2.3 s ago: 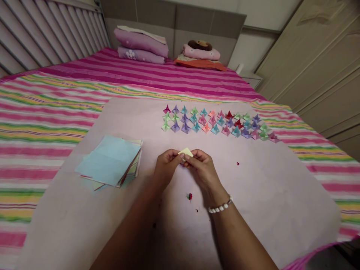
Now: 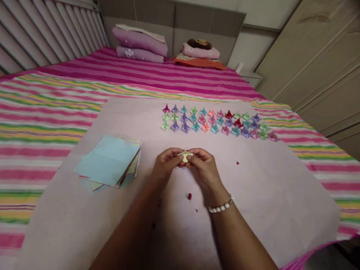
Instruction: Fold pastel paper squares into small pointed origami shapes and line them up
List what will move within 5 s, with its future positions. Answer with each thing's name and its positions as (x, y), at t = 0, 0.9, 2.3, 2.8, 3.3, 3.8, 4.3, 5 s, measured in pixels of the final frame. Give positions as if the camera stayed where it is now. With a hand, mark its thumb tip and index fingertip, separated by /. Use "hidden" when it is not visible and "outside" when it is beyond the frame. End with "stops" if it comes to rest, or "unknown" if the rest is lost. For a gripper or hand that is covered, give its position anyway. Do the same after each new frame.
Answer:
pale yellow origami piece: (185, 156) (184, 155) (188, 153) (183, 157) (180, 161) (180, 159) stops
left hand: (185, 156)/(184, 153) (185, 155)/(181, 148) (184, 156)/(185, 153) (180, 155)/(182, 154) (178, 157)/(182, 159) (173, 156)/(175, 156) (171, 158)/(179, 157) (178, 159)/(181, 158)
right hand: (186, 156)/(188, 153) (186, 155)/(187, 156) (191, 150)/(192, 152) (188, 152)/(188, 151) (183, 158)/(181, 159) (189, 157)/(185, 157) (189, 158)/(183, 159) (188, 159)/(182, 160)

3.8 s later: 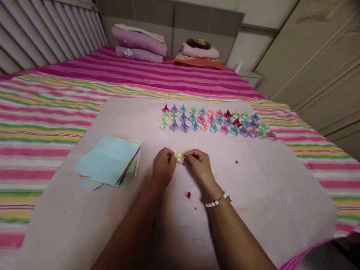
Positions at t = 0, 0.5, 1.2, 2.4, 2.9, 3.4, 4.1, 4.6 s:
pale yellow origami piece: (179, 157) (180, 158) (180, 157) (191, 143) (240, 127) (284, 142) (282, 145) (280, 147)
left hand: (173, 156)/(175, 155) (171, 157)/(179, 156) (177, 159)/(180, 158) (174, 150)/(173, 144) (183, 157)/(181, 153) (183, 157)/(181, 153) (183, 159)/(185, 154) (183, 162)/(183, 157)
right hand: (189, 157)/(184, 156) (188, 157)/(182, 158) (187, 158)/(182, 159) (197, 151)/(192, 150) (243, 133)/(239, 134) (293, 152)/(284, 149) (261, 134)/(260, 132) (119, 189)/(108, 170)

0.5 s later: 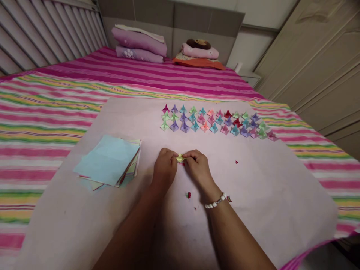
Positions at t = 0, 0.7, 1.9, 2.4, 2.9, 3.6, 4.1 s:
pale yellow origami piece: (180, 158) (180, 157) (191, 143) (240, 128) (284, 143) (282, 145) (281, 147)
left hand: (171, 158)/(179, 157) (177, 159)/(180, 158) (174, 150)/(173, 144) (183, 158)/(181, 153) (183, 158)/(181, 153) (183, 159)/(184, 154) (183, 162)/(183, 157)
right hand: (188, 158)/(182, 158) (187, 159)/(182, 159) (197, 151)/(192, 150) (243, 133)/(239, 135) (294, 152)/(285, 149) (261, 135)/(260, 133) (118, 190)/(107, 170)

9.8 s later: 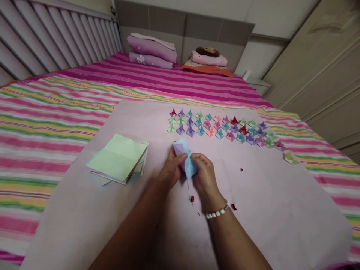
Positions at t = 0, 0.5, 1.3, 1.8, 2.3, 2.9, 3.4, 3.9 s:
light blue paper square: (188, 157) (194, 154) (204, 148) (196, 148) (188, 151) (184, 149) (176, 146) (177, 145)
lavender paper square: (180, 154) (186, 157) (174, 148) (143, 142) (140, 143) stops
left hand: (186, 153)/(182, 145) (194, 158)/(188, 148) (168, 144)/(168, 139) (140, 138)/(152, 131) (189, 152)/(189, 150) (189, 152)/(186, 150) (180, 147)/(179, 145) (181, 149)/(181, 146)
right hand: (192, 156)/(191, 158) (200, 151)/(200, 152) (208, 150)/(210, 151) (203, 151)/(203, 149) (196, 153)/(195, 152) (193, 154)/(194, 156) (189, 164)/(194, 141) (187, 159)/(187, 158)

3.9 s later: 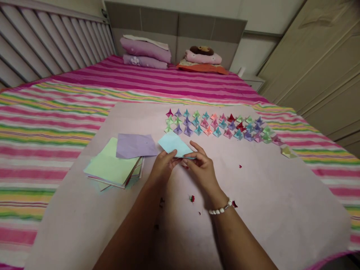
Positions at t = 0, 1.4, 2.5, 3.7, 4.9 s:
light blue paper square: (175, 146) (190, 151) (190, 161) (189, 160) (187, 164)
left hand: (179, 149)/(179, 147) (188, 154)/(186, 147) (186, 151)/(184, 163) (183, 151)/(180, 162) (184, 162)/(185, 149)
right hand: (185, 159)/(185, 158) (189, 155)/(189, 152) (203, 147)/(197, 154) (189, 157)/(190, 152) (193, 161)/(185, 155)

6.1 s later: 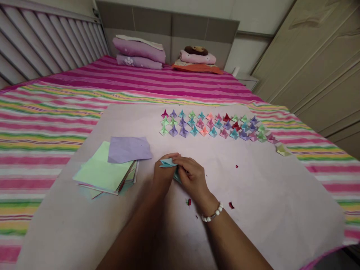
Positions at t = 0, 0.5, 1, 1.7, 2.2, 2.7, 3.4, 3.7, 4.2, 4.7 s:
light blue paper square: (170, 164) (187, 164) (182, 153) (183, 152) (180, 154) (180, 156) (184, 156) (184, 156) (185, 159) (184, 162)
left hand: (182, 162)/(179, 154) (184, 159)/(185, 154) (182, 155)/(180, 162) (181, 159)/(177, 147) (181, 160)/(177, 149) (180, 157)/(180, 155) (179, 161)/(186, 158) (183, 159)/(181, 153) (183, 160)/(183, 157) (185, 161)/(184, 161)
right hand: (181, 166)/(170, 162) (191, 159)/(190, 154) (194, 152)/(189, 149) (183, 159)/(184, 160) (181, 160)/(181, 160) (183, 159)/(184, 164) (189, 155)/(190, 161) (186, 157)/(189, 160) (185, 158)/(190, 155) (186, 158)/(188, 158)

